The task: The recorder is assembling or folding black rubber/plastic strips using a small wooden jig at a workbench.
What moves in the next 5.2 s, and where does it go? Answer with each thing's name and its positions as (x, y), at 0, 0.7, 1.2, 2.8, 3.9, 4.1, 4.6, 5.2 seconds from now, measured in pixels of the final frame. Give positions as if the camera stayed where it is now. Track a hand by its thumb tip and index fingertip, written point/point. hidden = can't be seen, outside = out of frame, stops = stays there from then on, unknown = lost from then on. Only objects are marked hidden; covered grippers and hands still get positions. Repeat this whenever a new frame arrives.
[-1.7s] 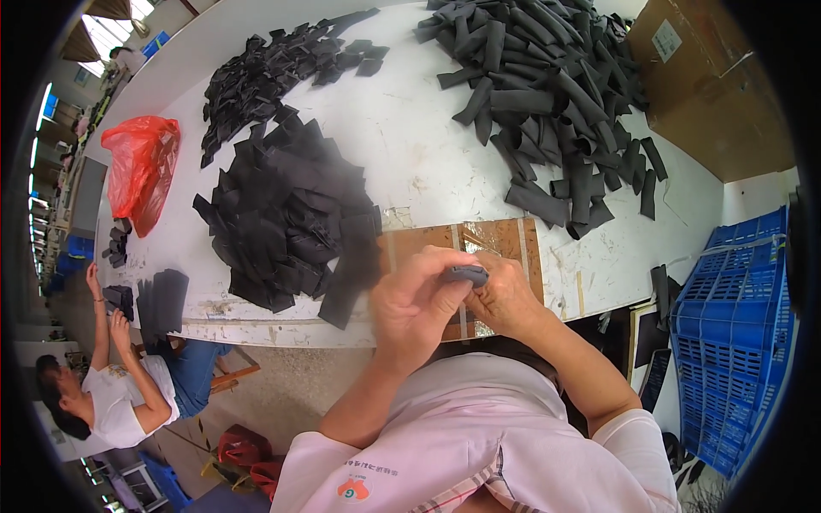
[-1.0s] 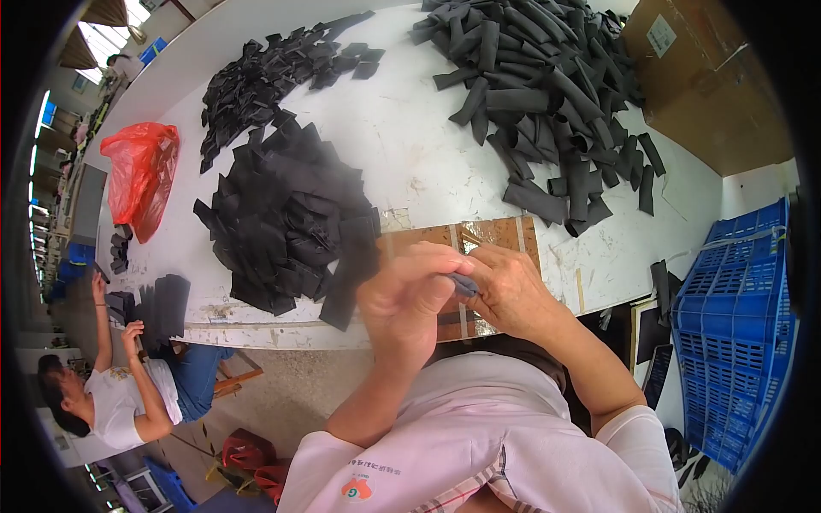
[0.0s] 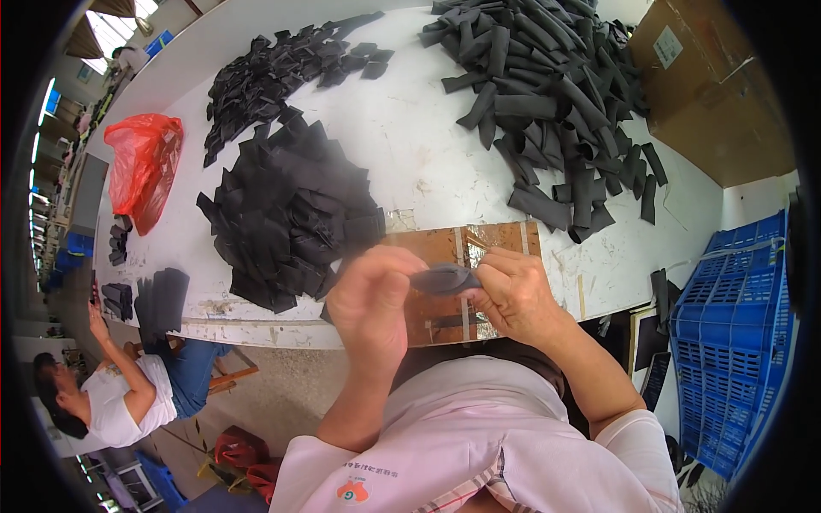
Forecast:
black fabric sleeve: (444, 280) (607, 136) stops
black fabric sleeve: hidden hidden (456, 333) (461, 305) (469, 325) (460, 319) (458, 359) (450, 280)
left hand: (403, 275)/(413, 270) (358, 242)/(349, 241) (436, 309)/(430, 299) (450, 315)/(451, 308) (461, 351)/(467, 299) (454, 316)/(452, 298) (434, 344)/(437, 299) (422, 274)/(444, 248)
right hand: (453, 298)/(481, 290) (496, 266)/(486, 293) (442, 347)/(450, 316) (470, 321)/(475, 310) (474, 324)/(475, 324) (473, 317)/(479, 316) (473, 346)/(488, 338) (469, 258)/(469, 274)

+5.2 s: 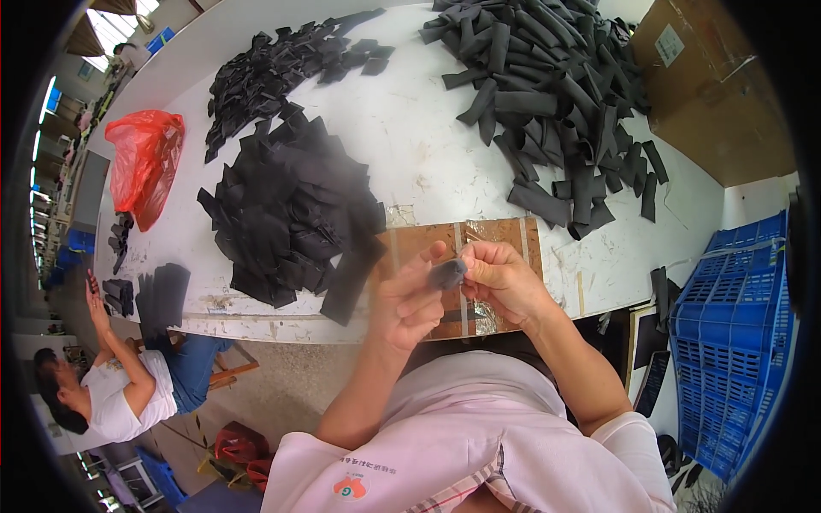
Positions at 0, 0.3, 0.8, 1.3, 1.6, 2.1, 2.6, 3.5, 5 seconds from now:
black fabric sleeve: (446, 274) (468, 271) (440, 267) (467, 275) (439, 273) (433, 272) (447, 272) (586, 132) (586, 132)
left hand: (418, 269)/(440, 243) (446, 267)/(440, 241) (451, 277)/(449, 253) (472, 275)/(470, 258) (402, 269)/(413, 257) (382, 266)/(398, 261) (411, 276)/(416, 271) (366, 271)/(354, 273) (389, 265)/(385, 265)
right hand: (465, 253)/(465, 268) (469, 249)/(472, 260) (458, 290)/(474, 279) (460, 287)/(463, 275) (456, 288)/(468, 276) (444, 291)/(469, 281) (453, 294)/(479, 289) (439, 325)/(445, 328) (449, 333)/(455, 332)

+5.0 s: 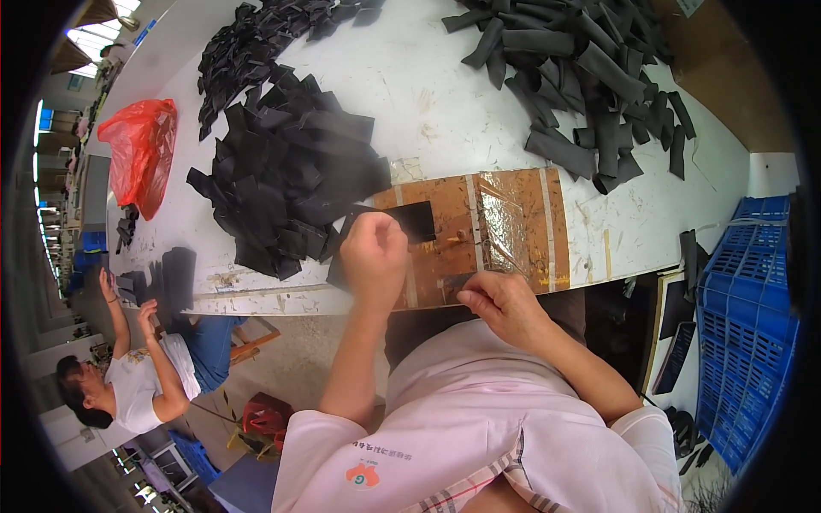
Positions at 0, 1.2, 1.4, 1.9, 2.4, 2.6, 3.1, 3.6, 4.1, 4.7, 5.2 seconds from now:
black fabric sleeve: hidden (452, 241) (451, 249) (462, 253) (483, 326) (474, 286) (444, 363) (465, 274) (458, 229) (477, 231) (451, 239)
left hand: (393, 228)/(389, 228) (461, 271)/(457, 273) (447, 262)/(439, 264) (455, 267)/(446, 249) (467, 342)/(491, 278) (475, 291)/(474, 267) (391, 369)/(432, 280) (440, 252)/(458, 211) (452, 245)/(450, 212) (503, 249)/(491, 239) (415, 251)/(429, 228)
right hand: (464, 301)/(471, 298) (478, 281)/(481, 269) (482, 271)/(479, 260) (482, 259)/(485, 264) (495, 278)/(491, 289) (490, 285)/(498, 283) (474, 302)/(499, 286) (478, 212)/(483, 232) (466, 206)/(476, 210) (467, 253)/(482, 243) (470, 247)/(482, 227)

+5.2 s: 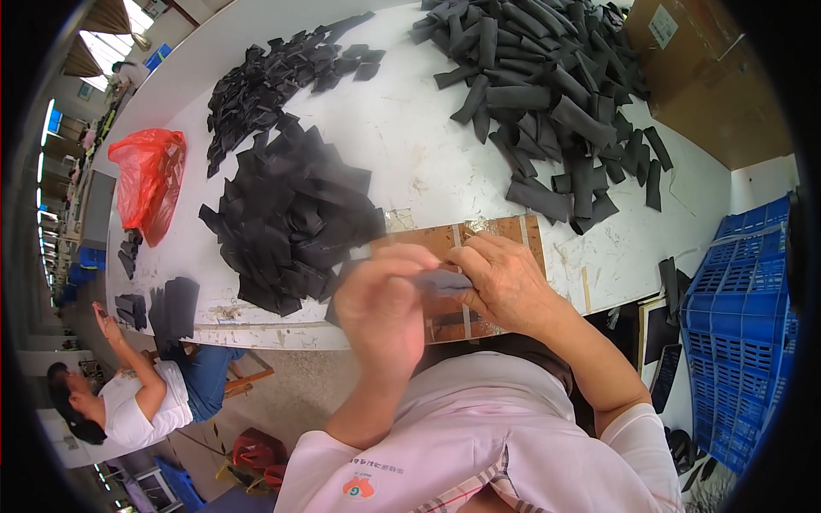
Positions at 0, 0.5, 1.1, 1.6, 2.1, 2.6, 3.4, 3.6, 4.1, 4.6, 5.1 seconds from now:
black fabric sleeve: (439, 281) (422, 280) (540, 109) (576, 100) stops
black fabric sleeve: (380, 272) (380, 272) (380, 272) (456, 302) (470, 306) (457, 304) (440, 310) (439, 309) (455, 351) (442, 302) (435, 281)
left hand: (406, 288)/(418, 270) (376, 280)/(390, 274) (402, 255)/(392, 236) (435, 323)/(430, 314) (426, 304)/(424, 294) (442, 312)/(445, 306) (438, 310)/(430, 291) (450, 317)/(445, 293) (456, 353)/(462, 317) (438, 311)/(434, 303) (410, 258)/(432, 237)
right hand: (456, 287)/(466, 270) (446, 295)/(475, 282) (490, 194)/(480, 204) (438, 350)/(450, 309) (471, 320)/(478, 312) (473, 327)/(476, 304) (464, 302)/(466, 295) (467, 304)/(467, 308) (476, 313)/(478, 321) (459, 307)/(470, 303) (458, 245)/(461, 270)

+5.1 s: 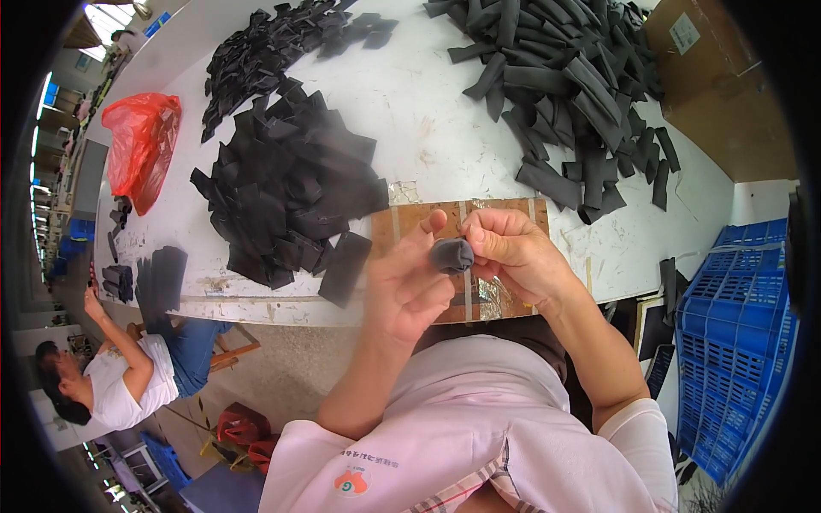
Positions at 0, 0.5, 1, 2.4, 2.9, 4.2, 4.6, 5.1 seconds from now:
black fabric sleeve: (452, 255) (446, 254) (456, 257) (440, 252) (586, 76) stops
left hand: (419, 232)/(443, 210) (422, 247)/(433, 224) (444, 248)/(429, 216) (405, 231)/(419, 229) (377, 202)/(368, 205) (424, 318)/(430, 309) (429, 331)/(434, 318) (426, 312)/(434, 307)
right hand: (472, 220)/(472, 248) (460, 234)/(461, 254) (452, 233)/(457, 247) (455, 274)/(478, 265) (504, 228)/(486, 252) (453, 346)/(477, 324) (452, 347)/(463, 332) (461, 345)/(468, 331)

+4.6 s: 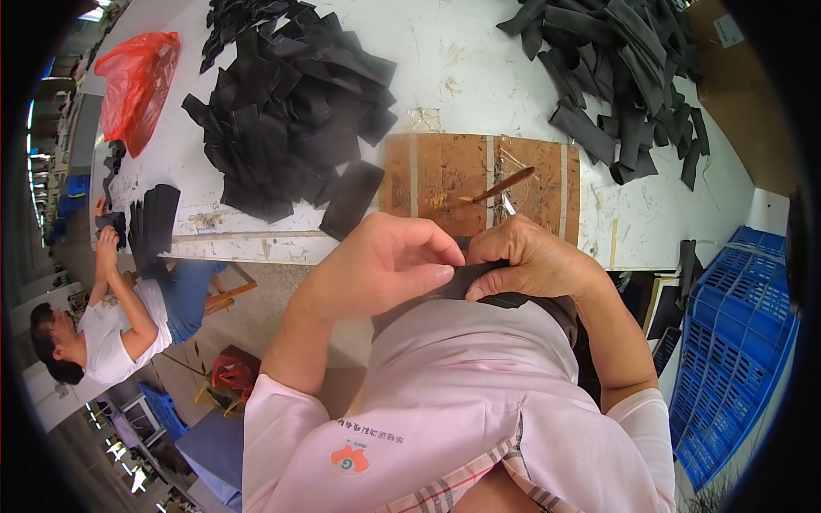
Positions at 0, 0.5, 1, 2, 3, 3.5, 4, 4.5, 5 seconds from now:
black fabric sleeve: (477, 282) (483, 286) (473, 294) (479, 289) (487, 211) (491, 213) (512, 239) (488, 186) (513, 205)
left hand: (451, 278)/(457, 264) (450, 255)/(459, 250) (452, 287)/(466, 269) (439, 276)/(455, 267) (465, 239)/(458, 214) (461, 230)/(461, 207) (502, 245)/(493, 227) (447, 177)/(478, 143) (496, 197)/(508, 160)
right hand: (472, 299)/(484, 283) (484, 298)/(492, 282) (480, 303)/(485, 285) (478, 294)/(487, 279) (493, 239)/(496, 227) (498, 226)/(495, 244) (523, 241)/(528, 241) (513, 159)/(510, 188) (509, 195)/(509, 171)

